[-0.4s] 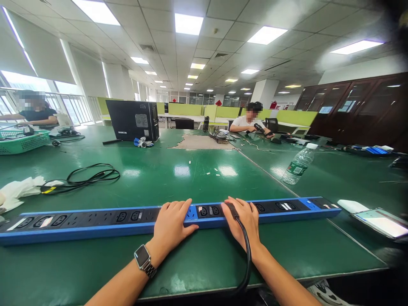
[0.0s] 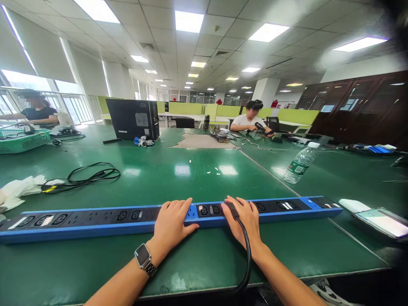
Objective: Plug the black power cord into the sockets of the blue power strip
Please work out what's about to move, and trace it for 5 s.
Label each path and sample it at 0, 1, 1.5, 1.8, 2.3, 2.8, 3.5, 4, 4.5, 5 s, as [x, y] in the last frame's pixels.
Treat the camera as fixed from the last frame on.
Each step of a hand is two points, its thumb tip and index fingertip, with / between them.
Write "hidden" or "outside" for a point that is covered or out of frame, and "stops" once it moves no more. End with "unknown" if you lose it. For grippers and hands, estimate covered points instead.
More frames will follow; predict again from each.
black power cord: [246, 236] [246, 236] [254, 240] [216, 241] [201, 241] [194, 240] [196, 241] [118, 245] [140, 248] [188, 239]
right hand: [223, 205]/[224, 203] [226, 209]/[231, 206] [225, 209]/[227, 207] [197, 212]/[200, 207] [192, 210]/[197, 212] [204, 215]/[197, 203] [216, 197]/[216, 202] stops

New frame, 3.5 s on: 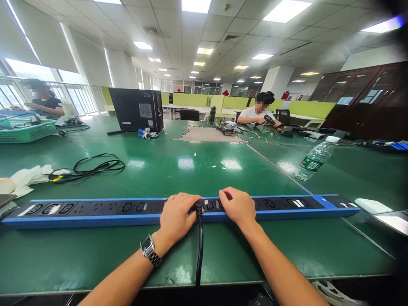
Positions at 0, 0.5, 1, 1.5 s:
black power cord: [201, 235] [123, 237] [145, 240] [193, 233]
left hand: [200, 209]/[202, 200] [148, 206]/[146, 198] [160, 209]/[158, 200] [199, 203]/[198, 197]

